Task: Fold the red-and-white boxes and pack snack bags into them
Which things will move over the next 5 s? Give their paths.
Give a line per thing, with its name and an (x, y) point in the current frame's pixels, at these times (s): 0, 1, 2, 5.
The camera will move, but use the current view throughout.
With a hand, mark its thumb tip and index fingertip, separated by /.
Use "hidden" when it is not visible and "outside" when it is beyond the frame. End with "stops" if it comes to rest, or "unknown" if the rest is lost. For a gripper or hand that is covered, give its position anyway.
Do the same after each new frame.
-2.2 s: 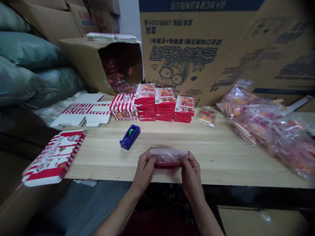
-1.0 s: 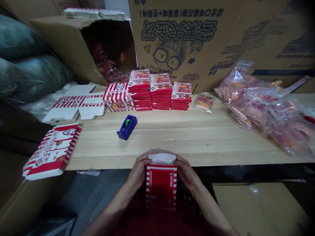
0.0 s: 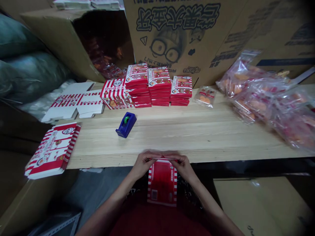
red-and-white striped box: (162, 182) (162, 182) (169, 161) (183, 81)
red-and-white striped box: (53, 149) (53, 149) (53, 149) (105, 128)
left hand: (158, 159)/(162, 157) (159, 159)/(165, 157) (122, 129)/(118, 127) (102, 132)/(98, 127)
right hand: (168, 159)/(165, 157) (170, 160)/(164, 156) (182, 150)/(178, 146) (184, 103)/(196, 92)

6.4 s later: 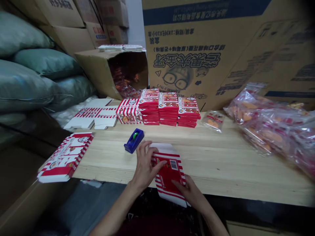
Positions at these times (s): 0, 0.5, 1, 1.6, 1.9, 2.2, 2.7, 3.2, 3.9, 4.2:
red-and-white striped box: (168, 174) (170, 180) (169, 179) (167, 187) (168, 188) (166, 189) (166, 193) (163, 202) (163, 197) (163, 202)
left hand: (163, 160)/(158, 153) (160, 175)/(157, 161) (164, 180)/(165, 173) (159, 174)/(157, 160) (160, 171)/(160, 160) (157, 169)/(154, 154) (155, 166)/(155, 161) (154, 171)/(155, 169) (156, 164)/(156, 157) (156, 167)/(160, 163)
right hand: (172, 179)/(167, 171) (175, 179)/(173, 171) (172, 182)/(170, 171) (170, 180)/(172, 173) (177, 184)/(174, 172) (174, 183)/(174, 166) (175, 179)/(178, 163) (177, 174)/(173, 171) (173, 167)/(172, 157) (173, 170)/(171, 166)

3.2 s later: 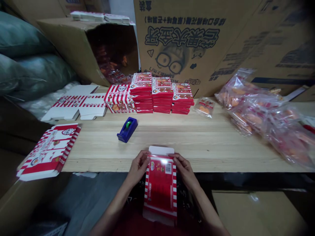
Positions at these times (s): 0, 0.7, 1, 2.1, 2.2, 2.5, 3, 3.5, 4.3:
red-and-white striped box: (161, 184) (160, 180) (160, 185) (162, 189) (163, 189) (163, 188) (164, 189) (164, 192) (173, 195)
left hand: (151, 157)/(151, 156) (153, 151)/(151, 144) (152, 154)/(156, 150) (156, 159)/(161, 157) (158, 158)/(161, 156) (160, 155)/(163, 154) (158, 161)/(164, 158) (156, 172)/(165, 162) (151, 190)/(168, 186)
right hand: (173, 159)/(169, 156) (170, 153)/(168, 144) (169, 155)/(167, 152) (170, 160)/(164, 157) (169, 161)/(163, 156) (169, 156)/(164, 156) (172, 164)/(165, 157) (174, 173)/(167, 162) (184, 184)/(175, 169)

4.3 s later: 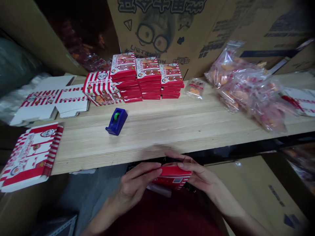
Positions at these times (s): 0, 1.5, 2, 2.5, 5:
red-and-white striped box: (168, 178) (160, 167) (162, 159) hidden (155, 146)
left hand: (147, 177)/(162, 172) (152, 142)/(155, 134) (117, 132)/(109, 125) (102, 120)/(103, 122) (156, 149)/(150, 135)
right hand: (178, 166)/(168, 154) (169, 143)/(163, 139) (179, 139)/(176, 133) unknown

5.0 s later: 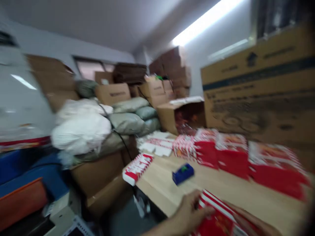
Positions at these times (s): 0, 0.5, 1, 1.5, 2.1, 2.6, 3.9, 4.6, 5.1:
red-and-white striped box: (219, 216) outside outside outside outside outside outside outside (211, 222)
left hand: (217, 213)/(215, 201) (205, 227)/(207, 218) (202, 229)/(205, 222) (198, 222)/(198, 219) (195, 219)/(197, 212) (198, 227)/(202, 217) (193, 215)/(193, 210) (194, 224)/(196, 228) (209, 210)/(215, 217)
right hand: (224, 202)/(221, 192) outside/(218, 222) outside/(215, 231) outside/(217, 231) outside/(213, 229) outside/(211, 229) outside/(207, 229) outside/(203, 229) (249, 232)/(252, 227)

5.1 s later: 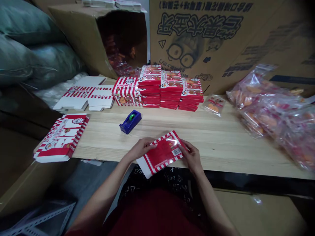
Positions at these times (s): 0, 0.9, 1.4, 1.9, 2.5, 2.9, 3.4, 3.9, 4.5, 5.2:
red-and-white striped box: (160, 153) (162, 136) (165, 136) (161, 141) (159, 140) (162, 144) (163, 145) stops
clear snack bag with orange pieces: (214, 105) (221, 98) (227, 140) (247, 164) (105, 148) (117, 154) (118, 154) (115, 152) (120, 147) (131, 142)
left hand: (158, 145)/(162, 146) (150, 138)/(152, 126) (164, 145)/(169, 132) (187, 150)/(176, 129) (105, 152)/(101, 150) (119, 156)/(120, 155) (127, 154)/(128, 152) (124, 152)/(127, 147) (129, 146)/(130, 145) (135, 138)/(132, 133)
right hand: (180, 144)/(179, 139) (207, 109)/(214, 104) (212, 158)/(206, 155) (248, 176)/(246, 172) (160, 157)/(150, 132) (158, 158)/(150, 133) (158, 160)/(150, 135) (159, 159)/(152, 134) (159, 159)/(152, 135) (158, 156)/(154, 133)

